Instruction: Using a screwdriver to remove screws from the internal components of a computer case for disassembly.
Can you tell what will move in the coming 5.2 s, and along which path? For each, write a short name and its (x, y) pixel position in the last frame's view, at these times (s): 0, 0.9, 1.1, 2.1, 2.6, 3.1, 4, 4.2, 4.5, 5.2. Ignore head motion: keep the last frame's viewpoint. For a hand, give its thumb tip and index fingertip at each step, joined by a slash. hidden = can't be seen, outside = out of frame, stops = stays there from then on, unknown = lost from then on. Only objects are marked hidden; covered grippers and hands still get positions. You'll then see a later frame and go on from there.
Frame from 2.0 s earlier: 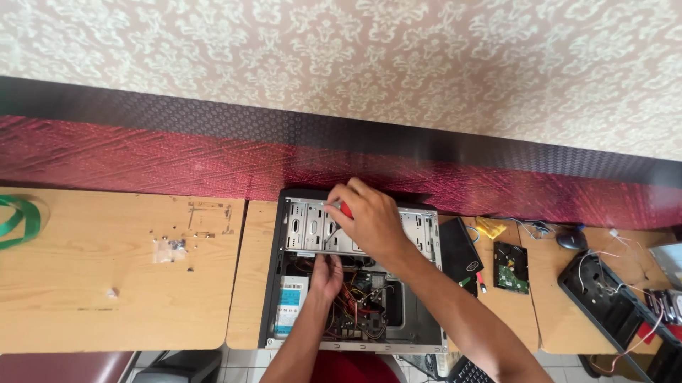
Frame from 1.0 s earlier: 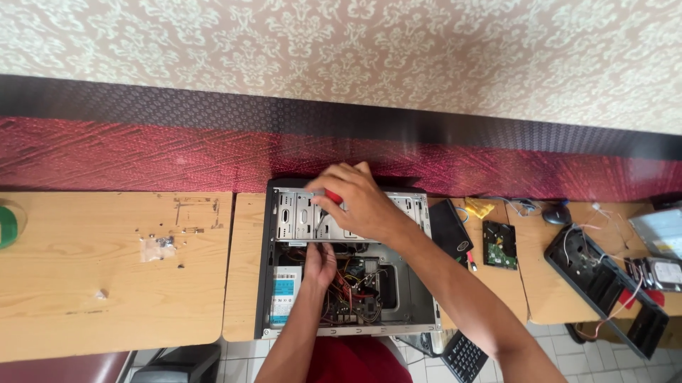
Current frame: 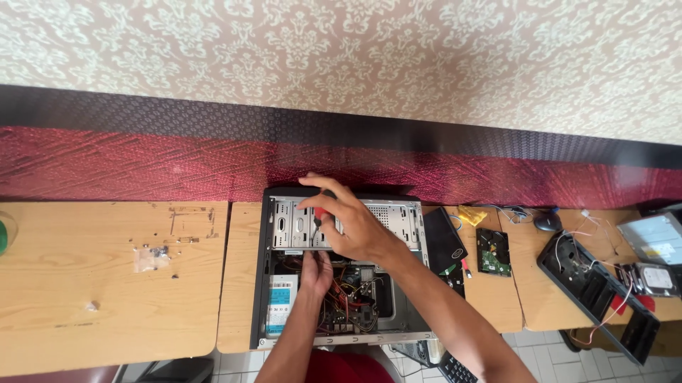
right hand: (323, 215)/(298, 209) (307, 219)/(290, 210) (305, 218)/(297, 212) (305, 200)/(299, 198) (317, 229)/(289, 202) (305, 206)/(300, 191) (298, 225)/(284, 213) (302, 222)/(288, 208) (293, 216)/(284, 191) (304, 211)/(285, 199)

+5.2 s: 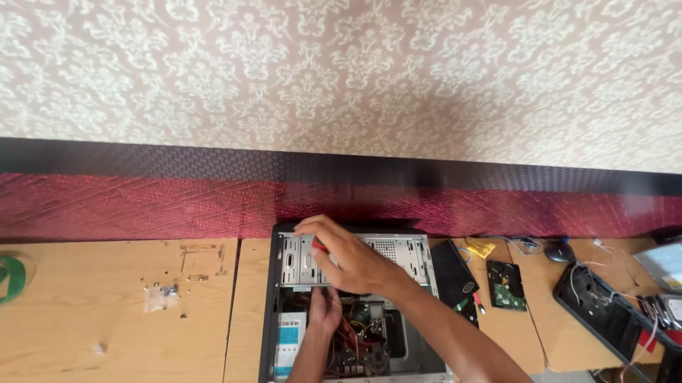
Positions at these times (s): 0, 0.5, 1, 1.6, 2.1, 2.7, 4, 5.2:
red-handled screwdriver: (319, 247) (325, 245) (343, 246) (335, 244) (340, 242) (337, 250) (337, 244) (390, 239)
right hand: (313, 249)/(295, 237) (320, 248)/(302, 239) (330, 255)/(321, 230) (332, 249)/(313, 228) (338, 244)/(320, 223) (331, 259)/(315, 234) (335, 252)/(318, 238) (403, 219)/(406, 218)

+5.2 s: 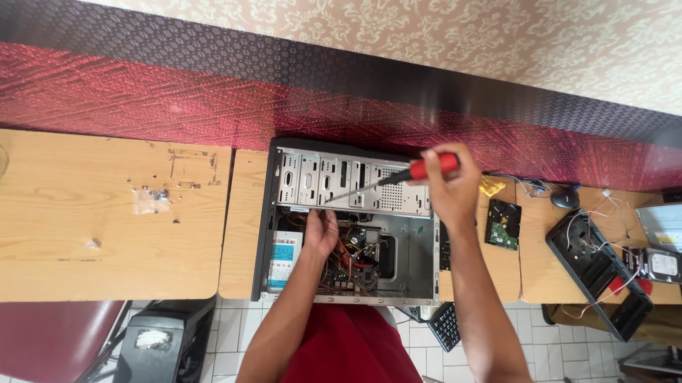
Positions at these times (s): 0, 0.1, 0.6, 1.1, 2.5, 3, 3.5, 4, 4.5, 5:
red-handled screwdriver: (406, 174) (413, 182) (427, 218) (405, 215) (397, 218) (397, 216) (391, 206) (397, 208) (421, 219) (425, 223)
small metal screw: hidden hidden hidden hidden hidden (177, 186) (284, 209) (298, 207) (315, 205) (322, 203)
left hand: (319, 207)/(323, 207) (319, 206)/(323, 207) (315, 213)/(319, 207) (322, 230)/(319, 217) (169, 199)/(164, 199) (180, 192)/(175, 188) (274, 210)/(272, 202) (296, 209)/(293, 204) (309, 199)/(312, 199) (320, 206)/(320, 200)
right hand: (426, 153)/(429, 152) (434, 162)/(437, 163) (470, 207)/(464, 209) (442, 197)/(438, 198) (429, 202)/(426, 205) (431, 201)/(428, 205) (425, 204)/(427, 196) (435, 208)/(438, 198) (455, 230)/(468, 222) (461, 236)/(466, 226)

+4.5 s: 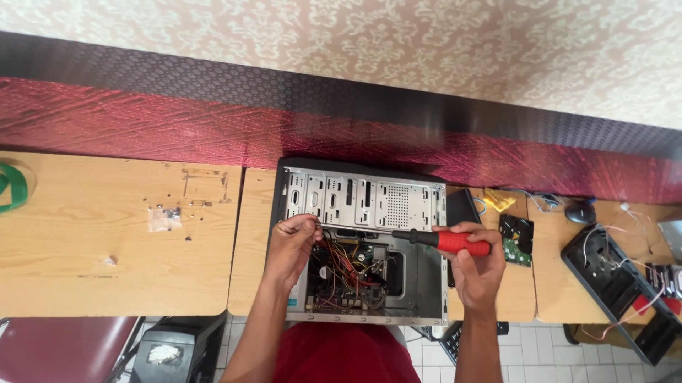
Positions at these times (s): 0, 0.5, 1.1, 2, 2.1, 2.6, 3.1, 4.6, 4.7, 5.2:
red-handled screwdriver: (425, 238) (430, 243) (410, 244) (427, 226) (427, 225) (428, 225) (432, 225) (397, 201) (395, 201) (392, 199)
small metal screw: (321, 224) (327, 223) (323, 220) (350, 188) (349, 187) (349, 189) (351, 186) (328, 215) stops
left hand: (314, 219)/(318, 219) (325, 226)/(325, 219) (322, 223)/(324, 216) (342, 245)/(341, 234) (341, 243)/(338, 231) (322, 232)/(331, 223) (324, 232)/(328, 221) (324, 222)/(325, 219) stops
right hand: (460, 250)/(473, 241) (466, 256)/(471, 245) (441, 252)/(442, 245) (461, 240)/(461, 230) (461, 238)/(461, 228) (460, 239)/(461, 228) (467, 238)/(468, 228) (420, 202)/(430, 185) (417, 201)/(427, 185) (414, 200)/(423, 183)

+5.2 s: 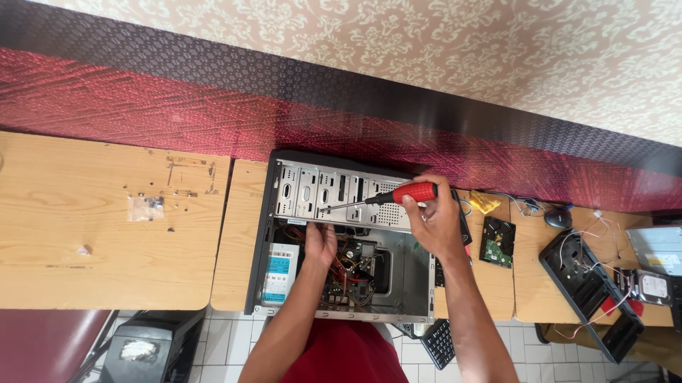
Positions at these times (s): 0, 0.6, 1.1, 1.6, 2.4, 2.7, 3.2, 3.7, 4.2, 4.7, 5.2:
red-handled screwdriver: (388, 198) (378, 193) (349, 193) (317, 197) (332, 200) (330, 179) (326, 199) (336, 180) (327, 195) (335, 177) (334, 181)
right hand: (410, 200)/(419, 184) (394, 194)/(401, 175) (356, 199)/(343, 179) (306, 198)/(286, 188) (308, 192)/(308, 188) (313, 174)/(312, 165) (314, 203)/(289, 189) (317, 176)/(323, 165) (318, 193)/(310, 172) (330, 183)/(328, 166) (320, 182)/(316, 161)

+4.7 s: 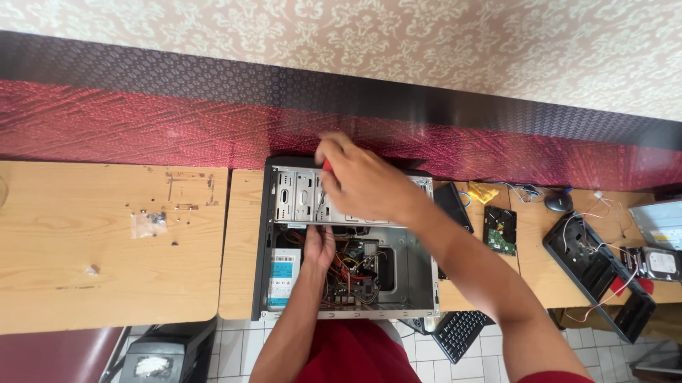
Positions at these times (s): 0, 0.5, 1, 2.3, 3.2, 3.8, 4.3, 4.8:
red-handled screwdriver: (326, 172) (326, 177) (320, 187) (326, 197) (342, 186) (338, 187) (334, 190) (340, 177)
right hand: (322, 178)/(319, 163) (312, 178)/(307, 158) (319, 188)/(295, 180) (321, 203)/(317, 181) (327, 184)/(334, 177) (326, 185)/(328, 175) (325, 202)/(312, 164) (330, 183)/(323, 175)

